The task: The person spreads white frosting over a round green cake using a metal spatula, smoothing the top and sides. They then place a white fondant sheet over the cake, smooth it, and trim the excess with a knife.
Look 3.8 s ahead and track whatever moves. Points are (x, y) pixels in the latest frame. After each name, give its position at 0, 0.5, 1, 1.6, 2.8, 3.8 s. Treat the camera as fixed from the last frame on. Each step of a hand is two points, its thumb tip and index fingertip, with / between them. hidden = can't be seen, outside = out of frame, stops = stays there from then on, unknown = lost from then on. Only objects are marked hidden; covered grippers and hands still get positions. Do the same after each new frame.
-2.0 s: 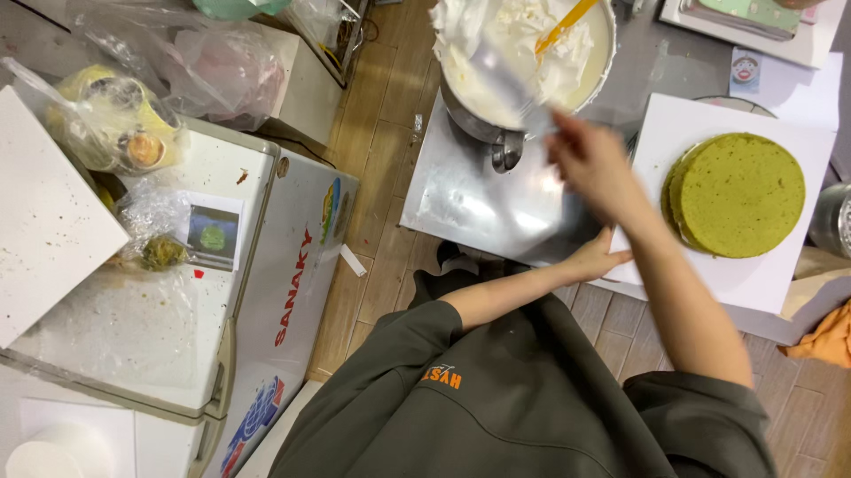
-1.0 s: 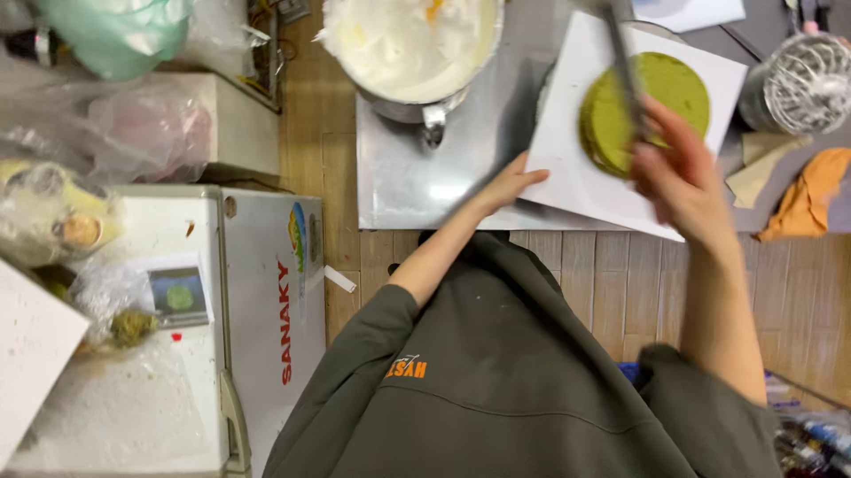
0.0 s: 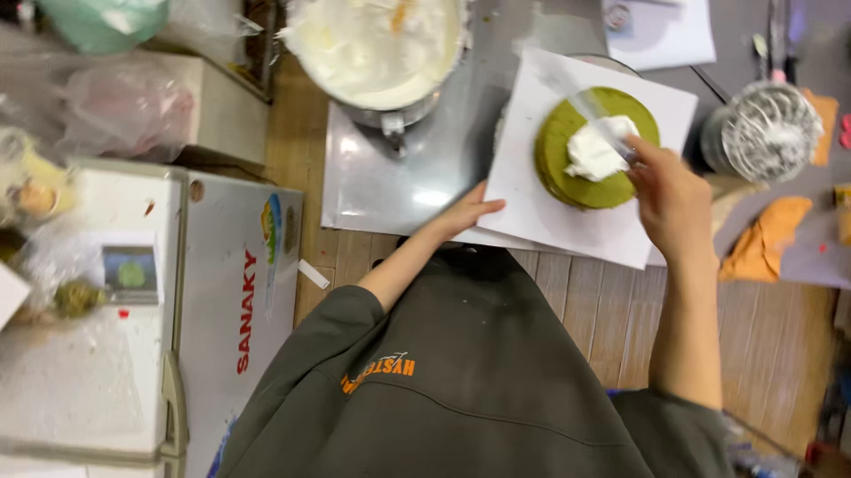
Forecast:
metal spatula with pink handle: (605, 130) (395, 33) (452, 24) (560, 120) (563, 138) (562, 140)
round green cake on white square board: (596, 149) (596, 149) (594, 145) (593, 140) (590, 136) (583, 135)
round cake turntable: (501, 133) (501, 133) (503, 128) (537, 65) (533, 61) hidden
left hand: (503, 202)/(502, 178) (512, 204)/(512, 177) (509, 196)/(510, 175) (469, 149)/(474, 136) (512, 203)/(533, 209) (453, 160)/(487, 160)
right hand: (629, 172)/(632, 148) (417, 21)/(402, 13) (472, 30)/(463, 10) (604, 122)/(610, 124) (608, 123)/(617, 125) (611, 132)/(601, 136)

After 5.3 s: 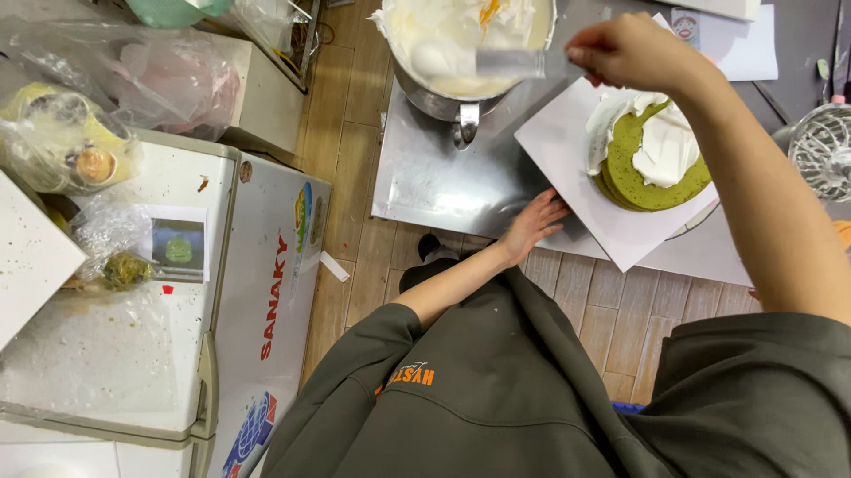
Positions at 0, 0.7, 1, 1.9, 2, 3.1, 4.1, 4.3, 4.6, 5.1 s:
metal spatula with pink handle: (532, 64) (548, 41) (573, 65) (653, 144) (656, 118) (658, 151) (506, 28) (526, 27) (649, 92) (674, 161)
round green cake on white square board: (654, 150) (658, 147) (658, 147) (669, 155) (673, 158) (671, 138) (664, 143) (664, 143) (664, 143) (683, 151)
round cake turntable: (691, 223) (682, 226) (682, 226) (690, 231) (694, 234) (571, 164) (565, 145) (565, 145) (565, 145) (584, 126)
left hand: (544, 194)/(557, 186) (552, 200)/(563, 192) (563, 209)/(567, 199) (603, 251)/(593, 228) (607, 256)/(597, 233) (598, 231)/(581, 207) (586, 226)/(579, 205) (583, 226)/(575, 202) (574, 217)/(561, 188) (570, 198)/(562, 168)
right hand: (579, 50)/(576, 53) (594, 13)/(599, 17) (693, 65)/(685, 69) (713, 123)/(713, 127) (713, 119)/(718, 123) (719, 128)/(717, 130) (527, 26)/(532, 32) (563, 26)/(568, 44) (744, 117)/(713, 92) (728, 160)/(725, 162)

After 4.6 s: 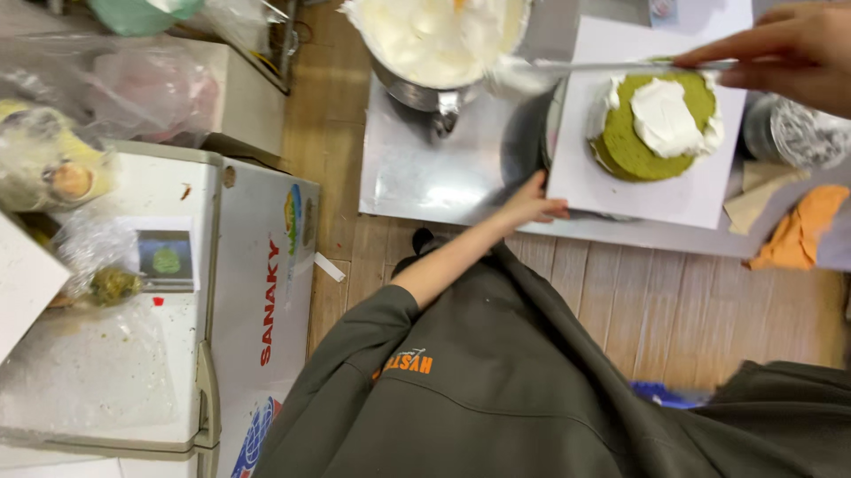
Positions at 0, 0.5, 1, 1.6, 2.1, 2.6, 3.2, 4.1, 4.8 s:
metal spatula with pink handle: (625, 66) (656, 133) (645, 102) (645, 138) (645, 150) (638, 144) (640, 148) (653, 153) (653, 157)
round cake turntable: (551, 126) (567, 108) (559, 127) (562, 180) (551, 124) (608, 159) (683, 205) (576, 85) (577, 129)
left hand: (565, 201)/(549, 173) (558, 182)/(548, 152) (571, 210)/(561, 180) (544, 155)/(545, 156) (564, 186)/(555, 171) (490, 149)/(535, 148) (470, 137)/(528, 130) (488, 136)/(545, 136) (499, 139)/(559, 159)
right hand: (722, 82)/(689, 61) (710, 128)/(707, 130) (708, 90)/(703, 93) (699, 122)/(696, 124) (699, 144)/(706, 142) (688, 137)/(699, 139) (689, 138)/(697, 140) (702, 145)/(711, 147) (699, 158)/(707, 158)

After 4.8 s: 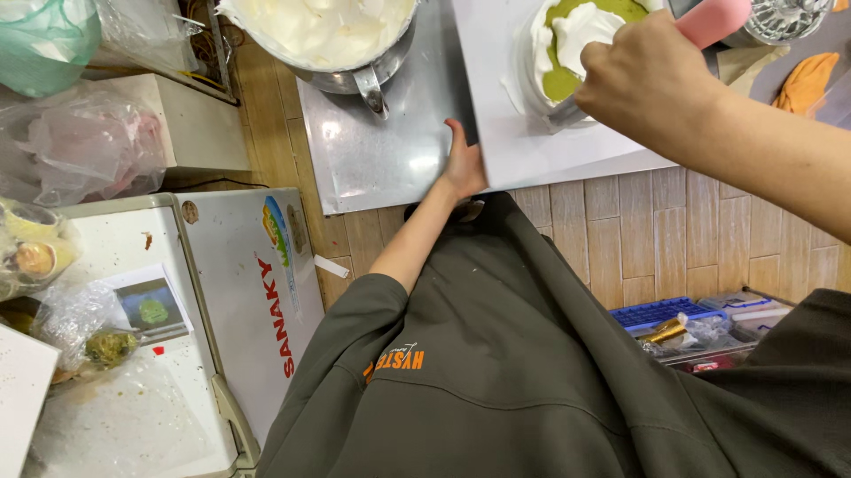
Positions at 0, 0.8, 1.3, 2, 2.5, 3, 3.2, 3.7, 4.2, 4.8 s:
metal spatula with pink handle: (577, 104) outside (471, 131) (498, 135) outside (354, 50) (360, 78) (418, 71) (450, 135) (538, 91)
round cake turntable: (511, 82) (524, 134) stops
steel mixing bowl of white frosting: (327, 29) (327, 29) (327, 29) (327, 29) (308, 43) (307, 44) (329, 48) (326, 59) (318, 57) (333, 36)
left hand: (436, 113)/(505, 117) (473, 131)/(513, 127) (472, 144)/(508, 138) (384, 173)/(377, 149) (387, 116)/(388, 111) (415, 95)/(410, 93) (443, 66)/(443, 62) (448, 47)/(434, 20) (425, 186)/(428, 171) (349, 141)/(299, 106)
right hand: (624, 93)/(632, 91) (570, 54)/(550, 14) (514, 185)/(500, 154) (555, 159)/(536, 135) outside (395, 25)/(400, 26) (397, 67)/(404, 67) (462, 118)/(456, 106) (484, 143)/(478, 130) (573, 160)/(563, 125)

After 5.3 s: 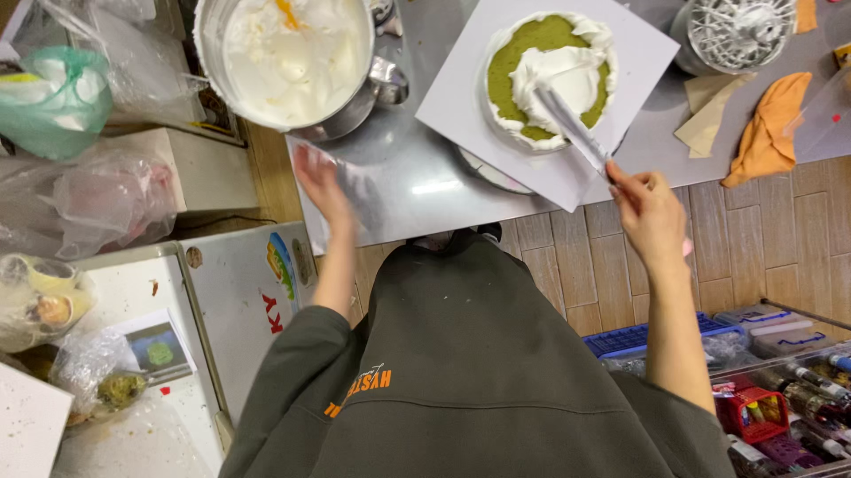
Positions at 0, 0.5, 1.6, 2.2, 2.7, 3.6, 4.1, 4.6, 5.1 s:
metal spatula with pink handle: (585, 141) (641, 133) (632, 113) (644, 62) (631, 49) (640, 53) (649, 86) (618, 123) (697, 49)
round green cake on white square board: (549, 80) (549, 80) (553, 83) (561, 87) (555, 86) (570, 86) (564, 94) (568, 106) (579, 85)
round cake turntable: (489, 173) (489, 173) (513, 181) (496, 169) (481, 155) (486, 155) (602, 21) (632, 47) (484, 43)
left hand: (329, 161)/(303, 148) (500, 188)/(483, 167) (518, 189)/(501, 170) (507, 192)/(493, 171) (518, 176)/(512, 176) (461, 192)/(466, 161) (466, 209)/(481, 182) (451, 217)/(464, 175) (533, 171)/(520, 161)
right hand: (619, 189)/(618, 167) (675, 154)/(671, 135) (681, 123)/(673, 110) (683, 91)/(674, 83) (670, 87)/(660, 70) (688, 74)/(678, 56) (699, 91)/(691, 73) (670, 124)/(657, 108) (740, 80)/(734, 63)

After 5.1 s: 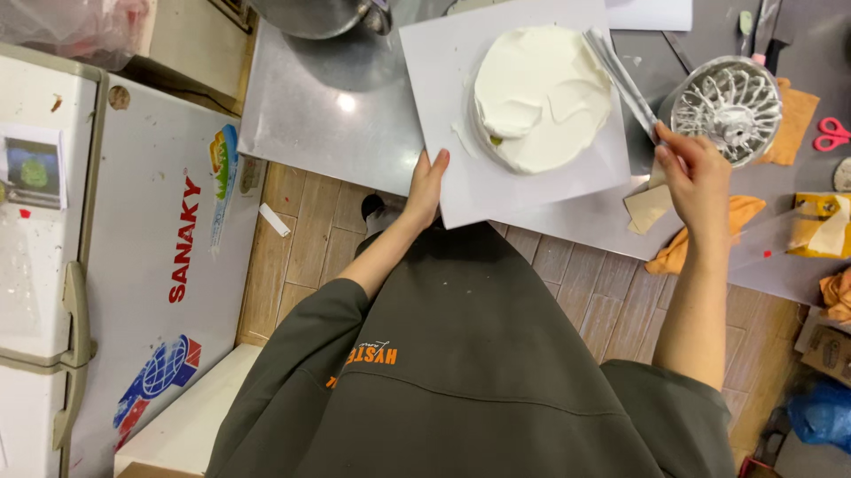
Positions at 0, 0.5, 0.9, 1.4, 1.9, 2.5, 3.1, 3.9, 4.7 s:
metal spatula with pink handle: (634, 100) (626, 116) (593, 147) (650, 104) (645, 108) (630, 91) (631, 101) (656, 129) (628, 160)
round green cake on white square board: (543, 100) (551, 83) (565, 68) (562, 70) (570, 63) (534, 45) (525, 45) (556, 76) (572, 76)
round cake turntable: (465, 7) (463, 14) (460, 20) (449, 46) (450, 67) (531, 157) (566, 145) (544, 181) (475, 150)
left hand: (444, 152)/(446, 141) (461, 141)/(457, 131) (442, 131)/(434, 114) (420, 117)/(430, 105) (429, 125)/(459, 133) (435, 116)/(437, 111) (447, 100)/(429, 83) (407, 93)/(464, 107) (471, 153)/(476, 151)
right hand: (658, 150)/(660, 130) (632, 170)/(636, 152) (634, 189)/(638, 171) (645, 164)/(650, 150) (660, 164)/(670, 145) (635, 145)/(643, 128) (636, 159)/(656, 135) (656, 187)/(671, 170) (630, 211)/(648, 194)

